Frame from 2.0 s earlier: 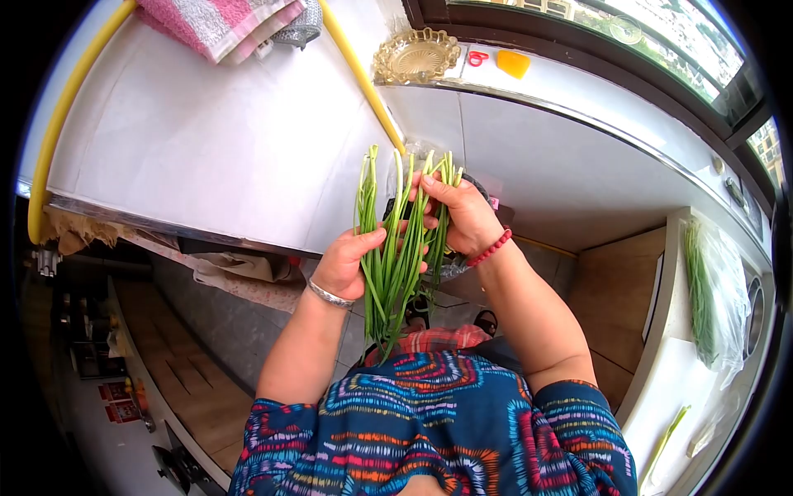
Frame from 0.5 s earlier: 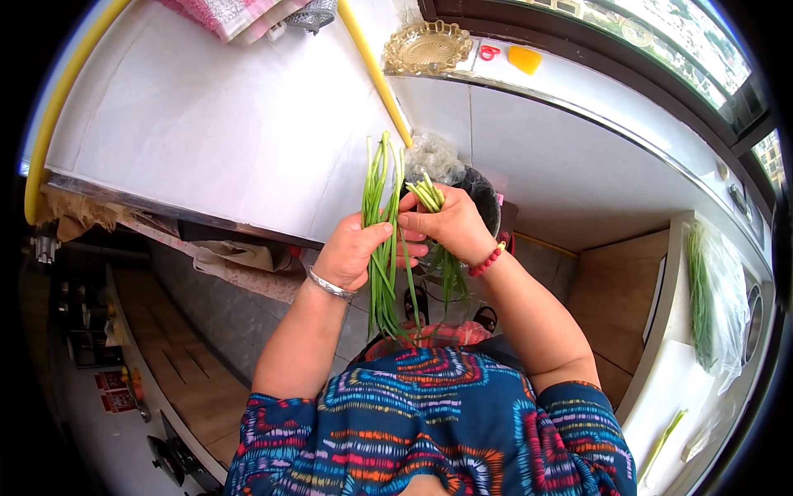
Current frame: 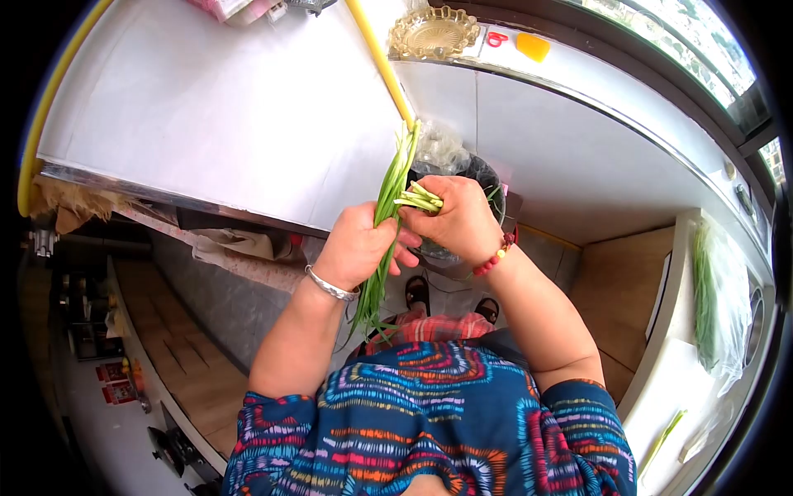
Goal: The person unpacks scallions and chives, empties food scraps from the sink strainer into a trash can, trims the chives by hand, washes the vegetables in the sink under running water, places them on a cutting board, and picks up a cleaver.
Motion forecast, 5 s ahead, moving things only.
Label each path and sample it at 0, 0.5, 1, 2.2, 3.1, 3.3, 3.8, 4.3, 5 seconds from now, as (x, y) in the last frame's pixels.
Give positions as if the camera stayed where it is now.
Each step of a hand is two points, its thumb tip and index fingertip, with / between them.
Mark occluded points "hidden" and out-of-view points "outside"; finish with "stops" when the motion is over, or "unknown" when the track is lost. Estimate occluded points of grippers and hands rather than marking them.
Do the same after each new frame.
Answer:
bunch of green chives: (389, 221) (388, 229) (386, 227) (425, 233) (494, 234) (515, 264) (496, 400) outside outside
left hand: (395, 220)/(410, 218) (395, 225)/(410, 221) (394, 222)/(408, 211) (411, 225)/(442, 222) (443, 254)/(476, 253) (445, 280)/(473, 276) (388, 384)/(409, 383) (416, 467)/(428, 462) outside
right hand: (411, 212)/(419, 206) (409, 212)/(415, 212) (413, 209)/(412, 204) (441, 161)/(424, 167) (547, 157)/(532, 157) (575, 179)/(568, 194) (598, 359)/(578, 375) outside outside

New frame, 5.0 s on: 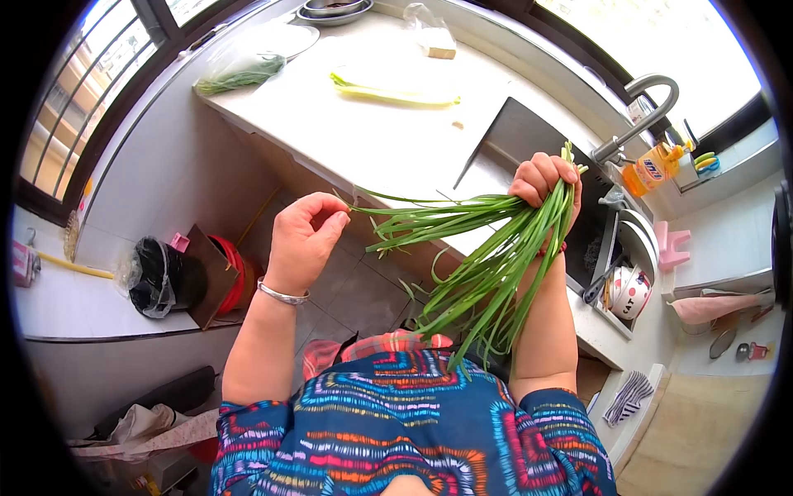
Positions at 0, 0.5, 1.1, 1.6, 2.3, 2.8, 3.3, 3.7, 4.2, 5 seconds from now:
bunch of green chives: (508, 236) (578, 242) (573, 247) (581, 278) (566, 285) (512, 257) (315, 220) (261, 217) (271, 206) (274, 208)
torn chive leaf scraps: hidden hidden hidden hidden hidden hidden hidden hidden (175, 227) (144, 241)
left hand: (343, 217)/(346, 214) (491, 205)/(504, 195) (476, 195)/(479, 196) (445, 204)/(462, 203) (455, 233)/(458, 251) (353, 282)/(361, 297) (230, 262)/(244, 255) (206, 253)/(210, 243) (172, 232)/(171, 231) (144, 231)/(148, 226)
right hand: (578, 169)/(576, 184) (637, 200)/(635, 212) (627, 206)/(622, 224) (650, 235)/(640, 252) (641, 228)/(634, 248) (609, 195)/(601, 215) (370, 105)/(381, 134) (282, 104)/(295, 130) (298, 99)/(301, 121) (302, 111)/(296, 132)

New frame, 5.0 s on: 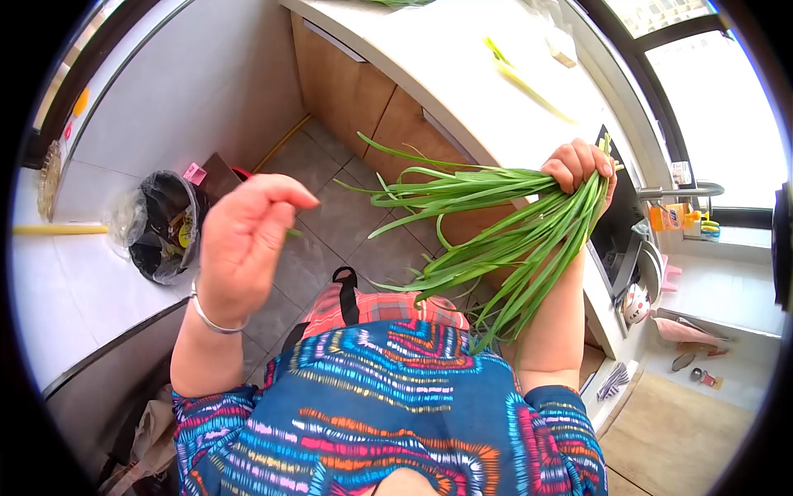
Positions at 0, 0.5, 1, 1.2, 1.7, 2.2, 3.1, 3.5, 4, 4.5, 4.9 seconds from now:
bunch of green chives: (527, 221) (495, 219) (482, 228) (479, 236) (487, 245) (505, 231) (501, 228) (499, 232) (499, 240) (498, 245) (498, 249)
torn chive leaf scraps: (292, 232) hidden hidden hidden hidden (388, 134) (418, 240) (413, 230) (409, 238) (418, 240) (418, 254)
left hand: (292, 210)/(299, 200) (459, 274)/(457, 251) (436, 242)/(427, 243) (440, 249)/(434, 250) (433, 241)/(421, 251) (369, 186)/(356, 210) (415, 268)/(409, 267) (414, 258)/(409, 260) (421, 260)/(407, 265) (416, 253)/(400, 267) (419, 265)/(414, 282)
right hand: (618, 164)/(610, 180) (564, 142)/(557, 156) (544, 147)/(531, 163) (541, 152)/(527, 172) (548, 162)/(534, 185) (590, 166)/(586, 183) (592, 167)/(585, 188) (585, 167)/(579, 190) (579, 172)/(573, 191) unknown

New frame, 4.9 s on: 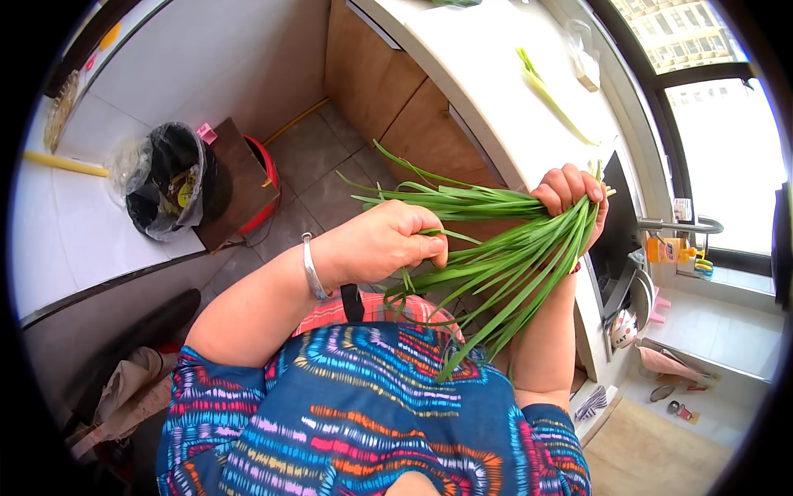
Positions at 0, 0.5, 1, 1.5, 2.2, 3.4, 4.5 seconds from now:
bunch of green chives: (520, 242) (523, 245) (521, 244) (516, 239) (487, 233) (464, 218) (534, 222)
torn chive leaf scraps: (446, 233) (452, 256) (462, 238) (443, 240) (394, 251) (327, 224) (170, 185)
left hand: (447, 243)/(437, 262) (460, 275)/(455, 280) (463, 264)/(457, 269) (437, 251)/(422, 253) (404, 189)/(397, 209) (331, 153)/(318, 177) (148, 148)/(145, 159)
right hand: (607, 186)/(601, 204) (611, 195)/(604, 210) (607, 192)/(600, 211) (606, 186)/(592, 208) (581, 174)/(573, 196) (497, 172)/(501, 167) (626, 211)/(616, 219)

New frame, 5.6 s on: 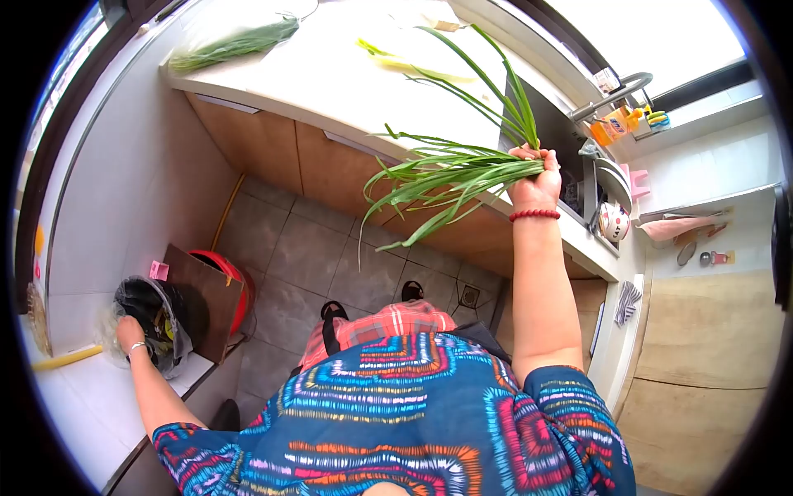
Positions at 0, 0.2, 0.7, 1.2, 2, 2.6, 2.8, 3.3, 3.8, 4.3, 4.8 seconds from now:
bunch of green chives: (471, 167) (469, 161) (444, 161) (372, 175) (430, 167) (439, 170) (450, 171) (548, 169) (586, 139) (585, 128) (575, 139)
left hand: (127, 316)/(126, 321) (132, 321)/(128, 317) (149, 280)/(147, 292) (324, 246)/(337, 243) (117, 298)/(129, 295) (149, 319)/(146, 328) (147, 329)/(141, 320) (162, 232)/(160, 239) (552, 96)/(547, 119) (559, 101)/(558, 115) (554, 111)/(558, 122)
right hand: (553, 152)/(544, 152) (552, 154)/(544, 153) (530, 152)/(520, 151) (453, 137)/(441, 142) (513, 141)/(502, 144) (524, 150)/(513, 152) (535, 156)/(526, 158) (605, 184)/(600, 181) (618, 135)/(614, 133) (611, 116)/(606, 116) (585, 122)/(579, 123)

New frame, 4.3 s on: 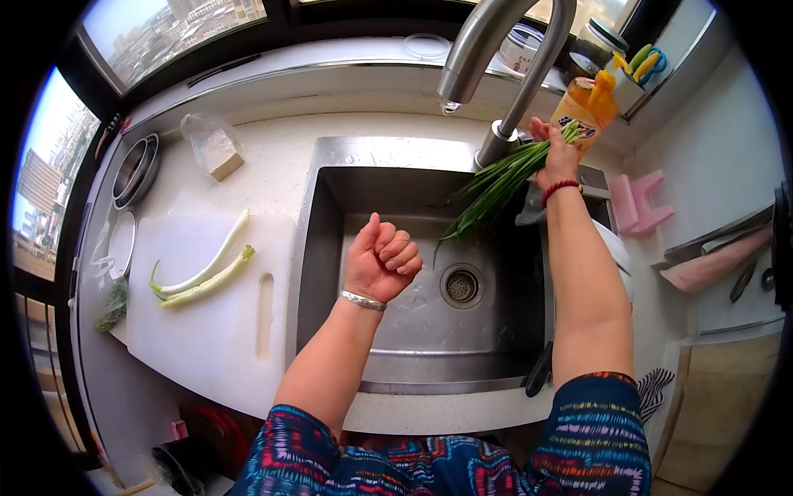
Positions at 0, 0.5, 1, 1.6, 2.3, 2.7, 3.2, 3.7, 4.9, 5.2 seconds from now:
bunch of green chives: (508, 176) (459, 249) (397, 276) (388, 297) (411, 307) (416, 307) (408, 310) (413, 313) (411, 289) (412, 279)
left hand: (375, 212)/(376, 251) (393, 220)/(415, 231) (419, 275)/(412, 263) (413, 259)/(411, 268) (387, 225)/(410, 216) (384, 225)/(416, 218) (372, 222)/(406, 212) (374, 226)/(406, 216) (386, 219)/(400, 225) (374, 216)/(407, 217)
right hand: (552, 122)/(544, 126) (475, 196)/(466, 202) (400, 223)/(397, 211) (409, 204)/(399, 217) (403, 213)/(413, 193) (405, 207)/(415, 189) (393, 220)/(402, 196) (392, 223)/(407, 203) (401, 280)/(403, 286) (410, 275)/(403, 285)

